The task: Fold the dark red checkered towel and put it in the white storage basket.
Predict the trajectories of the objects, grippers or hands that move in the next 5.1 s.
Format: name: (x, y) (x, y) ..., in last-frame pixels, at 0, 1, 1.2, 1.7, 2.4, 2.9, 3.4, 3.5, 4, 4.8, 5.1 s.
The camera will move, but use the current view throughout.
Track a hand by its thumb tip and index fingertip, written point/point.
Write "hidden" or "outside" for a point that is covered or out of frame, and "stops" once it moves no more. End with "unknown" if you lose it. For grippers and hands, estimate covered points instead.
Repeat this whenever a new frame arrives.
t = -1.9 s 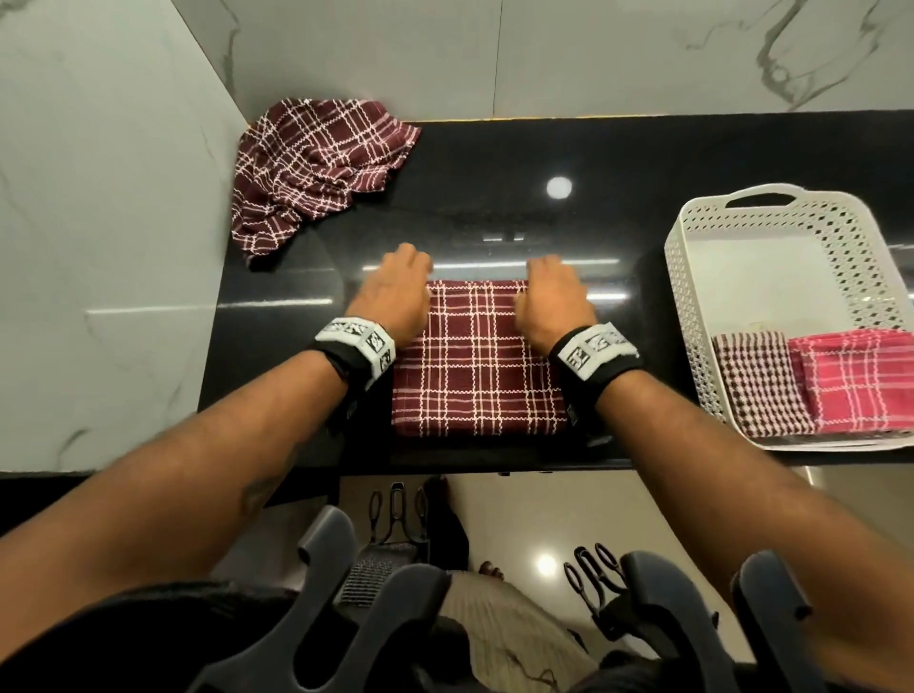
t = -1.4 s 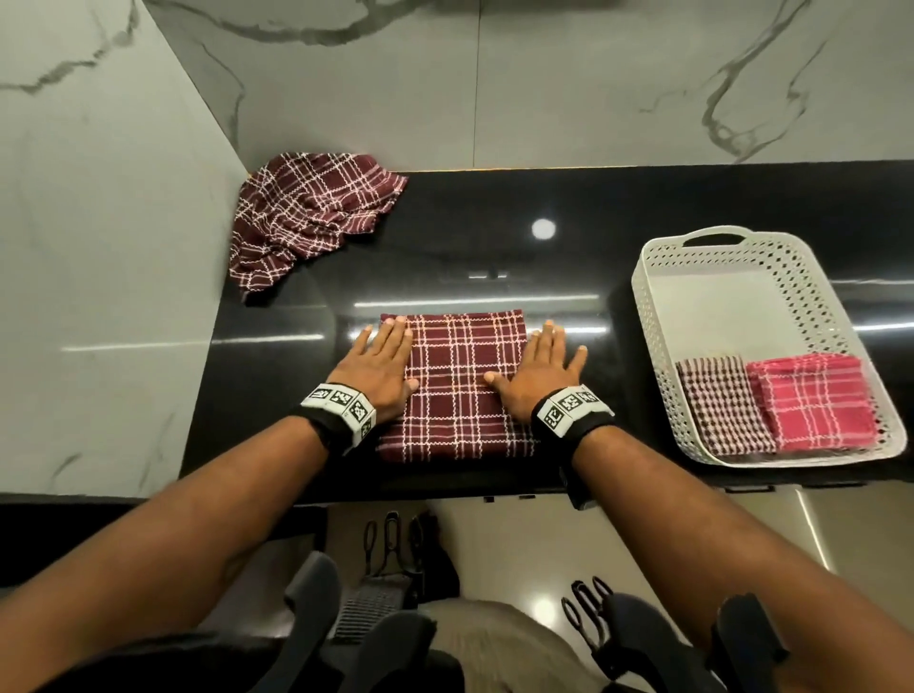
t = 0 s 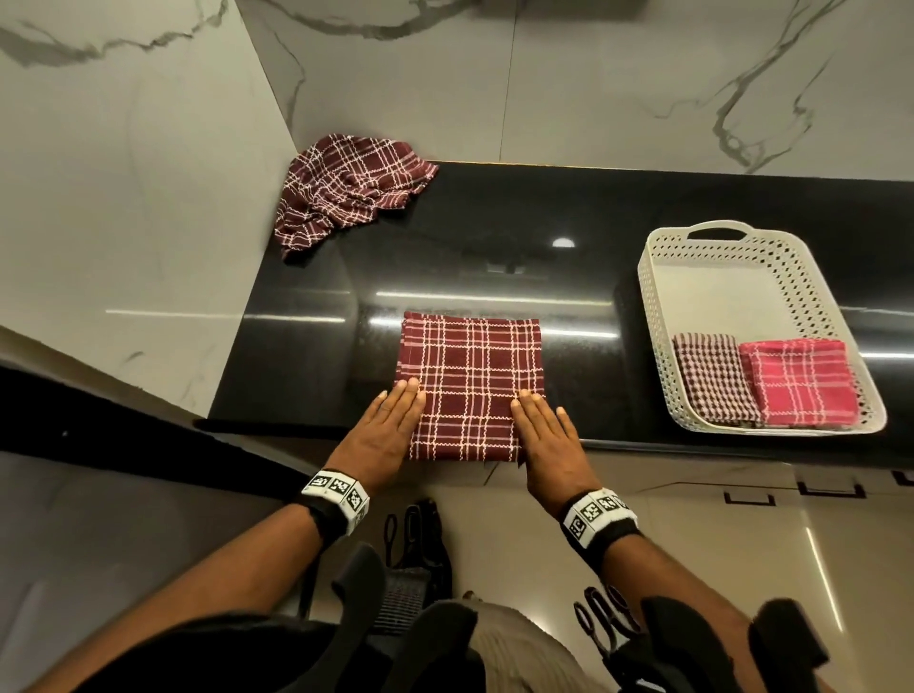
dark red checkered towel: (470, 386) (471, 368) (471, 367) (471, 369) (474, 384) (474, 378) (474, 356) (475, 354) (480, 348) (483, 375) (567, 319)
left hand: (403, 444)/(420, 392) (411, 347)/(397, 355) (415, 348)/(389, 338) (446, 385)/(425, 336) (423, 444)/(450, 382) (438, 428)/(449, 398) (448, 341)/(435, 349) (449, 339)/(435, 346) (469, 368)/(479, 327) (490, 376)/(484, 337) (581, 291)/(582, 272)
right hand: (533, 460)/(515, 400) (534, 356)/(542, 369) (536, 359)/(555, 361) (485, 398)/(518, 344) (480, 469)/(490, 419) (501, 413)/(491, 399) (500, 346)/(508, 358) (501, 345)/(510, 356) (472, 377)/(491, 332) (503, 374)/(525, 359) (591, 323)/(592, 318)

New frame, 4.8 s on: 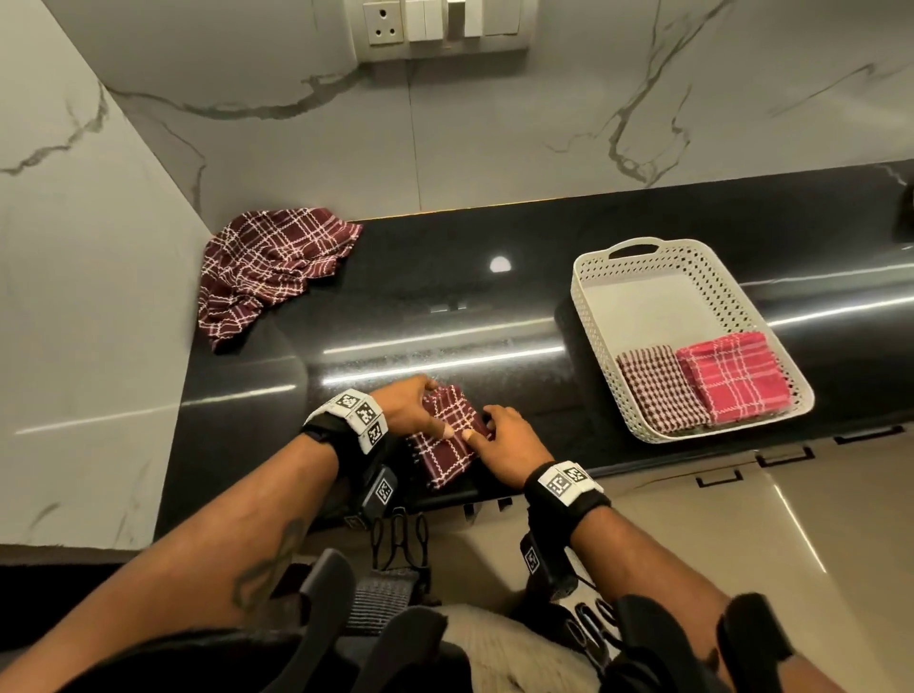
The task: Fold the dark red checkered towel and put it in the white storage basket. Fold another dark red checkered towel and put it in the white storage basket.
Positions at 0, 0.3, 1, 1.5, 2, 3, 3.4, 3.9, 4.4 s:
dark red checkered towel: (446, 433) (516, 366) (668, 312) (667, 317) (657, 322) stops
dark red checkered towel: (267, 264) (267, 264) (267, 264) (267, 264) (267, 264) (358, 321) (358, 319) (356, 308) (390, 324)
left hand: (452, 435)/(439, 393) (522, 338)/(520, 316) (658, 292)/(652, 281) (653, 293)/(641, 283) (381, 295)/(379, 292) (382, 420)/(382, 398) (361, 390)/(371, 374) (358, 350)/(359, 356) (356, 329)/(349, 327)
right hand: (465, 429)/(483, 408) (538, 366)/(538, 360) (696, 312)/(700, 314) (702, 304)/(707, 309) (460, 353)/(464, 336) (401, 420)/(403, 361) (390, 421)/(406, 366) (360, 375)/(364, 357) (389, 365)/(393, 379)

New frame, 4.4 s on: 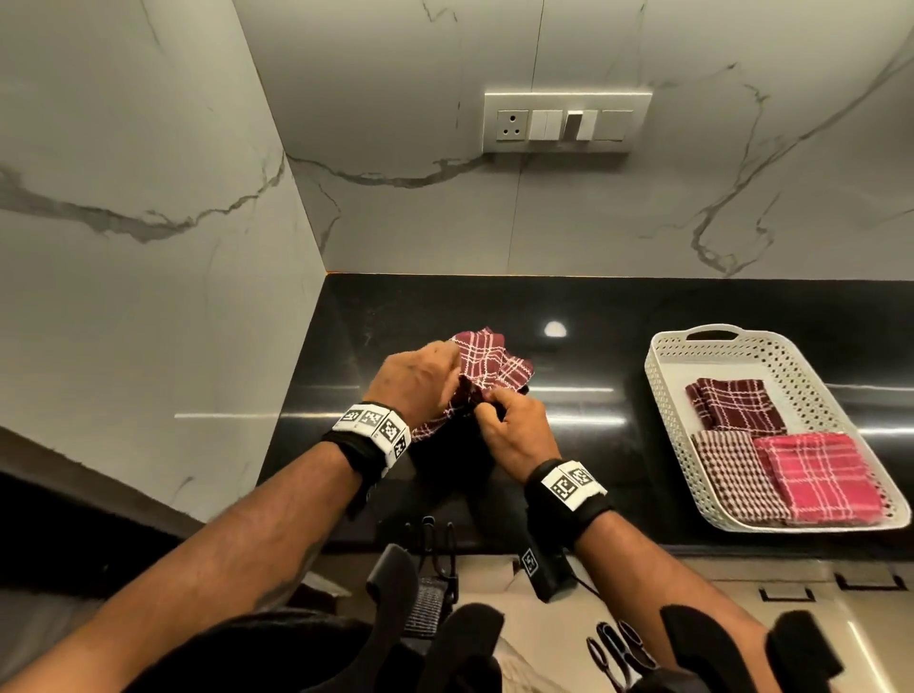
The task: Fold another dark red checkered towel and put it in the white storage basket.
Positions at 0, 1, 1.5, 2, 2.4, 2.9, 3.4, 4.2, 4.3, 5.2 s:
dark red checkered towel: (478, 369) (479, 406) (475, 388) (458, 279) (470, 253) (467, 429) (464, 464) (459, 437) stops
left hand: (458, 368)/(452, 366) (468, 346)/(469, 341) (341, 320)/(349, 321) (289, 150)/(303, 147) (261, 251)/(273, 243) (329, 536)/(340, 529) (304, 543)/(310, 542) (345, 375)/(343, 378) (344, 374)/(342, 378) (455, 411)/(462, 377)
right hand: (482, 405)/(484, 418) (596, 380)/(619, 392) (636, 339)/(631, 346) (670, 144)/(651, 140) (688, 214)/(676, 205) (611, 529)/(601, 529) (633, 553)/(623, 557) (571, 366)/(571, 367) (570, 366)/(570, 368) (451, 413)/(459, 372)

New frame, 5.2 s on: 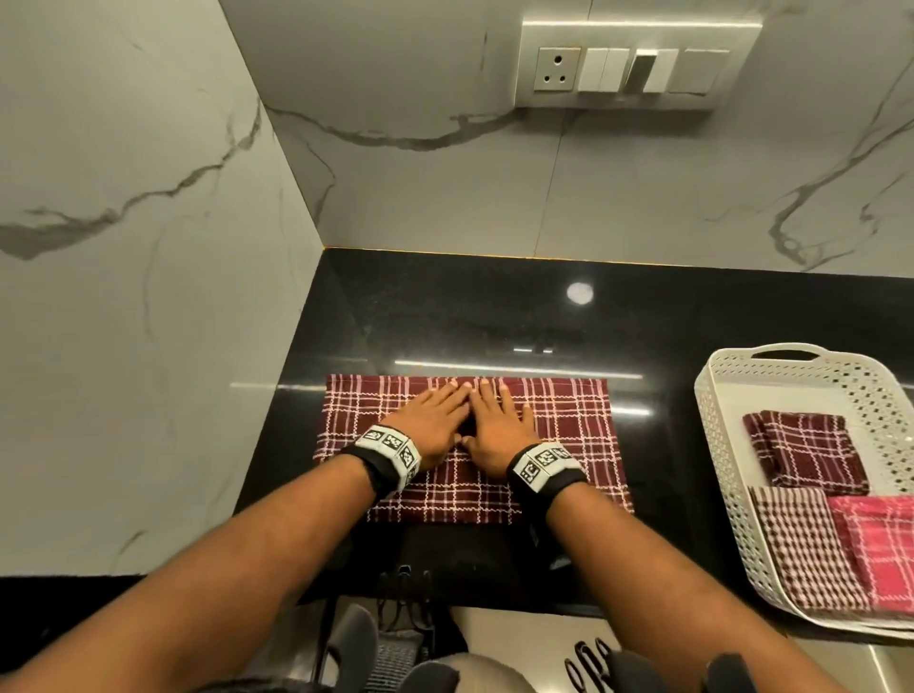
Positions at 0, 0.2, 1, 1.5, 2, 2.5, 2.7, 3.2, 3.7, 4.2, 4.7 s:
dark red checkered towel: (470, 450) (466, 448) (468, 450) (471, 455) (477, 453) (470, 438) (464, 421) (476, 403) (491, 445) (504, 505) (502, 606)
left hand: (464, 436)/(473, 392) (434, 443)/(429, 393) (378, 481)/(361, 429) (460, 511)/(455, 460) (367, 510)/(338, 467) (364, 452)/(363, 448) (392, 480)/(386, 479) (429, 519)/(435, 499) (429, 631)/(414, 573) (404, 643)/(413, 632) (389, 630)/(395, 605)
right hand: (459, 437)/(471, 385) (484, 438)/(512, 389) (539, 473)/(578, 428) (468, 529)/(478, 475) (556, 519)/(604, 472) (510, 412)/(546, 401) (476, 374)/(515, 346) (483, 390)/(496, 359) (548, 644)/(552, 577) (592, 638)/(584, 636) (628, 662)/(617, 643)

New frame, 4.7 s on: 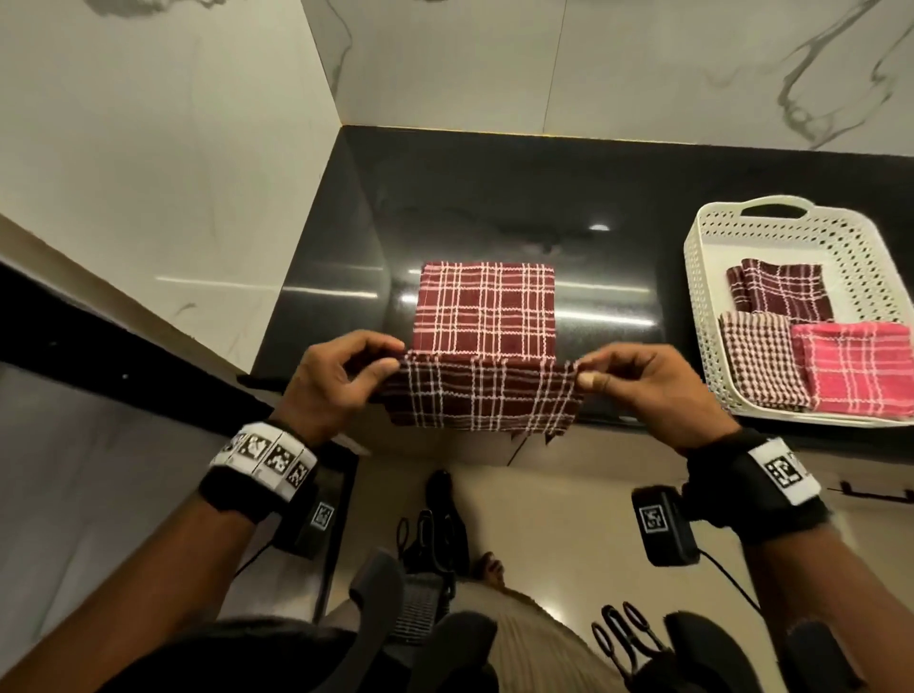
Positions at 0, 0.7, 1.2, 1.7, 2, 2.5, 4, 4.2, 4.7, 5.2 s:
dark red checkered towel: (484, 347) (484, 323) (486, 323) (488, 319) (488, 322) (484, 319) (485, 336) (488, 335) (488, 332) (487, 326)
left hand: (393, 365)/(398, 350) (432, 263)/(433, 260) (437, 261)/(434, 259) (454, 259)/(452, 230) (467, 318)/(470, 273) (462, 343)/(463, 301) (424, 323)/(412, 336) (428, 314)/(413, 326) (429, 304)/(412, 317) (475, 349)/(469, 310)
right hand: (583, 384)/(576, 376) (543, 264)/(543, 267) (555, 266)/(549, 265) (538, 258)/(544, 241) (493, 319)/(515, 277) (488, 351)/(505, 312) (552, 338)/(549, 351) (553, 334)/(555, 348) (556, 323)/(566, 338) (480, 350)/(499, 307)

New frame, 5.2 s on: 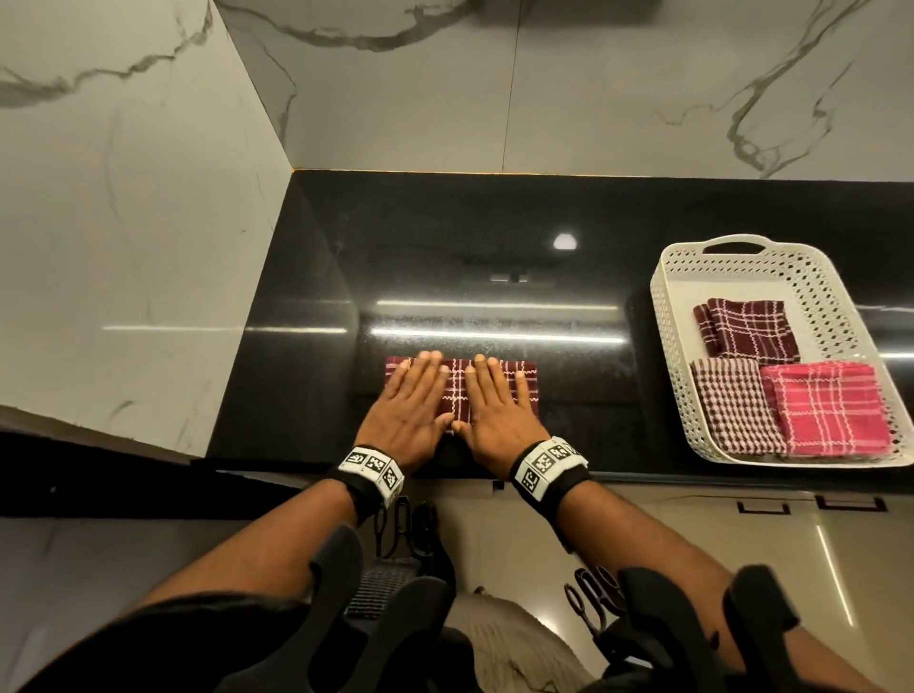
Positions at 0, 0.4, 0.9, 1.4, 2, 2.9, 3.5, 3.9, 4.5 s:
dark red checkered towel: (458, 389) (461, 392) (464, 406) (465, 406) (468, 378) (467, 371) (474, 379) (524, 362) (780, 311)
left hand: (448, 415)/(439, 371) (442, 409)/(415, 357) (419, 468)/(447, 405) (428, 468)/(448, 432) (442, 362)/(431, 374) (463, 393)/(458, 347) (467, 384)/(448, 347) (525, 347)/(519, 325) (758, 293)/(759, 285)
right hand: (453, 417)/(470, 366) (471, 414)/(512, 357) (475, 497)/(484, 440) (499, 479)/(472, 428) (492, 363)/(504, 376) (470, 391)/(483, 347) (485, 398)/(510, 392) (540, 378)/(541, 379) (811, 316)/(812, 324)

